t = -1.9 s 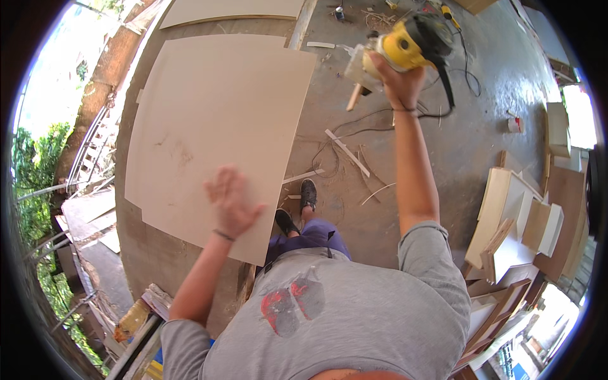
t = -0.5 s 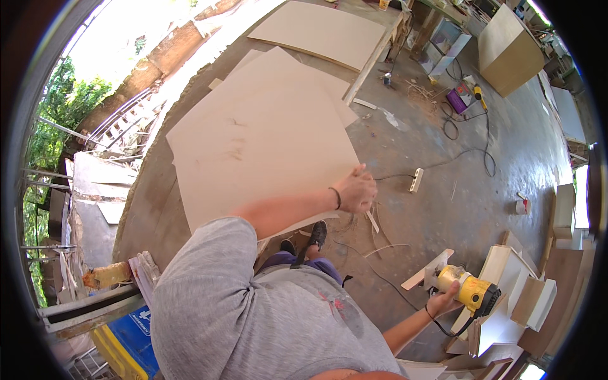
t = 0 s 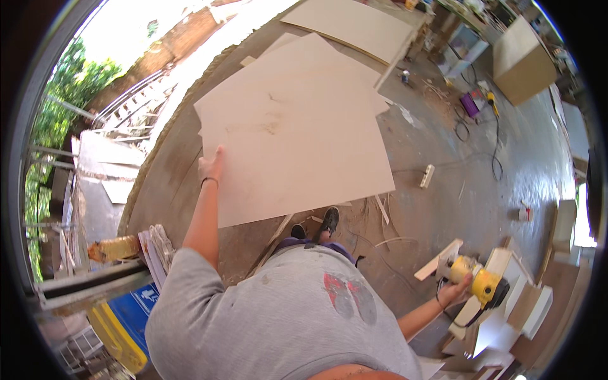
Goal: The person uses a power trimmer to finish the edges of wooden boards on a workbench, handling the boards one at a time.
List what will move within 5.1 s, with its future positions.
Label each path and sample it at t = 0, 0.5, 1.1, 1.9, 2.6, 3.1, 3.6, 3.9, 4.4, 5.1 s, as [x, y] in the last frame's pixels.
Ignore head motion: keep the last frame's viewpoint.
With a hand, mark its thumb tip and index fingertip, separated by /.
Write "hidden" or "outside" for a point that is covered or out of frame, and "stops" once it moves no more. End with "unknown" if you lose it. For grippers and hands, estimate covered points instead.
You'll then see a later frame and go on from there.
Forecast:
yellow and black power trimmer: [477, 280] [474, 283] [473, 289] [472, 294] [451, 251] [367, 189] [355, 167] [355, 166] [344, 186] [331, 207]
pale wooden board with scattered smudges: [290, 142] [284, 136] [284, 146] [290, 144] [266, 146] stops
left hand: [221, 146]/[203, 156] [203, 105]/[195, 125] [304, 82]/[290, 65] [380, 114]/[373, 88] [344, 165]/[344, 135] [300, 193]/[297, 158] [269, 211]/[280, 177] [270, 210]/[282, 176] stops
right hand: [469, 273]/[480, 274] [468, 278]/[482, 277] [466, 283]/[478, 283] [469, 294]/[476, 284] [437, 250]/[461, 241] [337, 200]/[346, 188] [327, 180]/[338, 167] [324, 179]/[338, 165] [311, 197]/[324, 184] [301, 216]/[312, 204]

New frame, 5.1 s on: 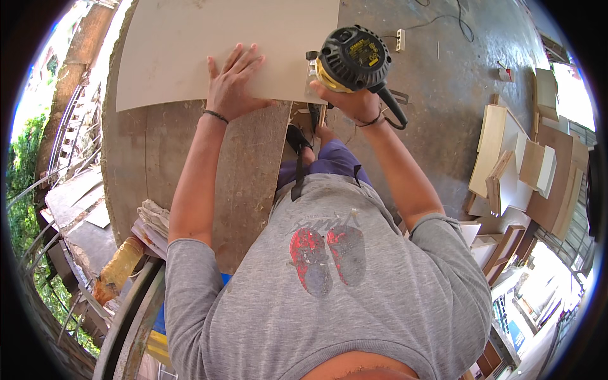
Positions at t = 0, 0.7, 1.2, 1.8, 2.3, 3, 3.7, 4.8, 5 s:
yellow and black power trimmer: [349, 63] [342, 89] [339, 91] [404, 107] [359, 118] [360, 84] [361, 20] outside outside
right hand: [314, 87]/[322, 67] [308, 111]/[314, 89] [307, 115]/[312, 94] [360, 119]/[377, 95] [323, 131]/[333, 105] [317, 101]/[331, 64] [320, 47]/[331, 20] outside outside

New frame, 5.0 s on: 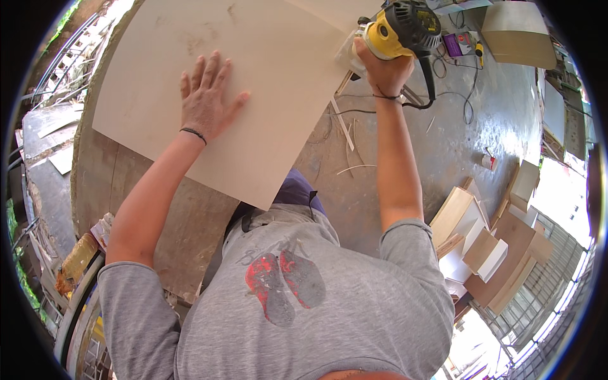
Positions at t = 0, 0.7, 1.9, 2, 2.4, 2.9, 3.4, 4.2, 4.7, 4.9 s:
yellow and black power trimmer: [394, 33] [450, 65] [321, 139] [333, 132] [394, 55] [419, 38] [395, 65] [330, 161] [295, 204] [286, 212]
left hand: [240, 92]/[226, 59] [258, 99]/[244, 61] [317, 32]/[315, 27] [318, 33]/[316, 29] [323, 35]/[320, 30] [320, 34]/[317, 28] [289, 58]/[288, 38] [260, 82]/[251, 47] [263, 78]/[254, 44] unknown
right hand: [355, 42]/[380, 31] [413, 57]/[437, 53] [298, 136]/[309, 121] [301, 131]/[312, 117] [349, 63]/[373, 51] [381, 39]/[402, 35] [353, 70]/[377, 61] [280, 166]/[297, 150] [261, 207]/[266, 192] [257, 214]/[263, 199]

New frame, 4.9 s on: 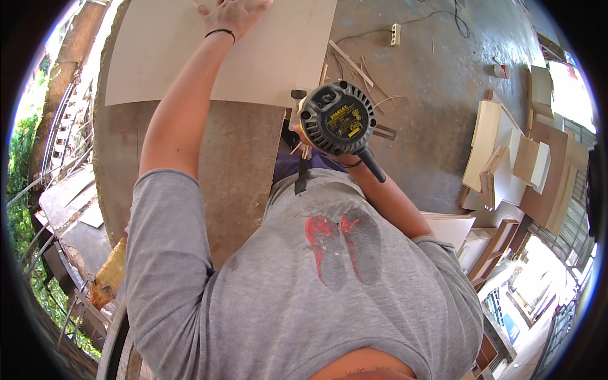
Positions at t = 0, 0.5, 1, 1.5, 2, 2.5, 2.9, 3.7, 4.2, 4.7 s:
yellow and black power trimmer: [334, 118] [425, 127] [433, 130] [460, 122] [467, 105] [488, 94] [495, 100] [498, 25] [500, 40] [496, 82]
pale wooden board with scattered smudges: [223, 38] [223, 38] [223, 38] [198, 16] outside outside hidden outside outside outside
right hand: [304, 132]/[306, 111] [385, 125]/[409, 112] [405, 130]/[432, 117] [439, 116]/[460, 110] [453, 98]/[468, 95] [480, 86]/[490, 89] [488, 89]/[496, 98] [482, 14]/[494, 23] [487, 26]/[500, 37] [485, 72]/[497, 77]

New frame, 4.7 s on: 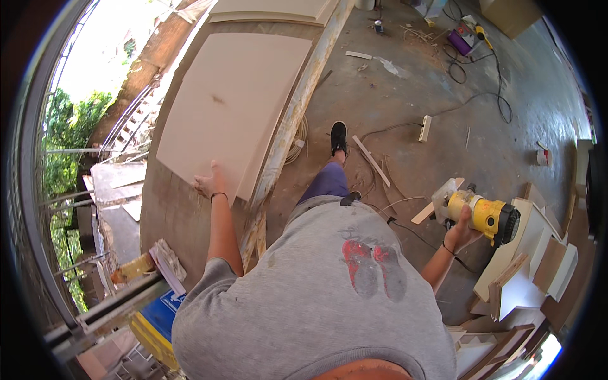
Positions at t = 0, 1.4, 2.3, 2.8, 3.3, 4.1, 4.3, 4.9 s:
yellow and black power trimmer: [482, 215] [363, 212] [284, 155] [279, 149] [273, 175] [273, 210] [279, 228] [283, 273]
pale wooden board with one brown mark: [233, 109] [230, 123] [216, 149] stops
left hand: [217, 161]/[196, 173] [219, 179]/[197, 169] [239, 203]/[233, 163] [235, 193]/[235, 161] [236, 192]/[236, 158] [238, 189]/[236, 155] [238, 198]/[228, 161] [281, 289]/[267, 260]
right hand: [467, 204]/[489, 204] [330, 220]/[350, 200] [261, 170]/[269, 155] [257, 169]/[269, 152] [250, 191]/[261, 177] [251, 221]/[256, 210] [255, 235]/[263, 221] [290, 256]/[290, 239]

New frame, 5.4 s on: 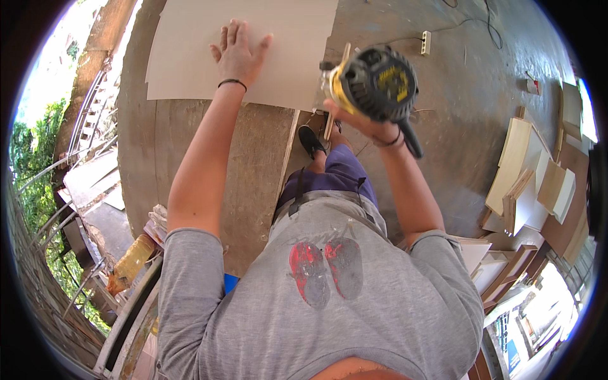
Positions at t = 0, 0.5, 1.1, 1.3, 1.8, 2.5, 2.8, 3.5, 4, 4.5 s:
yellow and black power trimmer: [371, 85] [356, 24] [359, 79] [355, 105] [369, 154] [343, 89] [353, 64] [353, 16] outside outside
left hand: [275, 39]/[244, 19] [283, 42]/[248, 24] [282, 41]/[248, 23] [282, 40]/[249, 23] [318, 82]/[296, 45] [278, 39]/[249, 22] [282, 39]/[253, 22] unknown
right hand: [329, 106]/[335, 84] [322, 53]/[330, 29] [318, 104]/[322, 80] [327, 122]/[332, 100] [329, 162]/[346, 123] [313, 106]/[316, 90] [317, 86]/[321, 61] [320, 42]/[325, 25] [319, 22]/[327, 2] outside

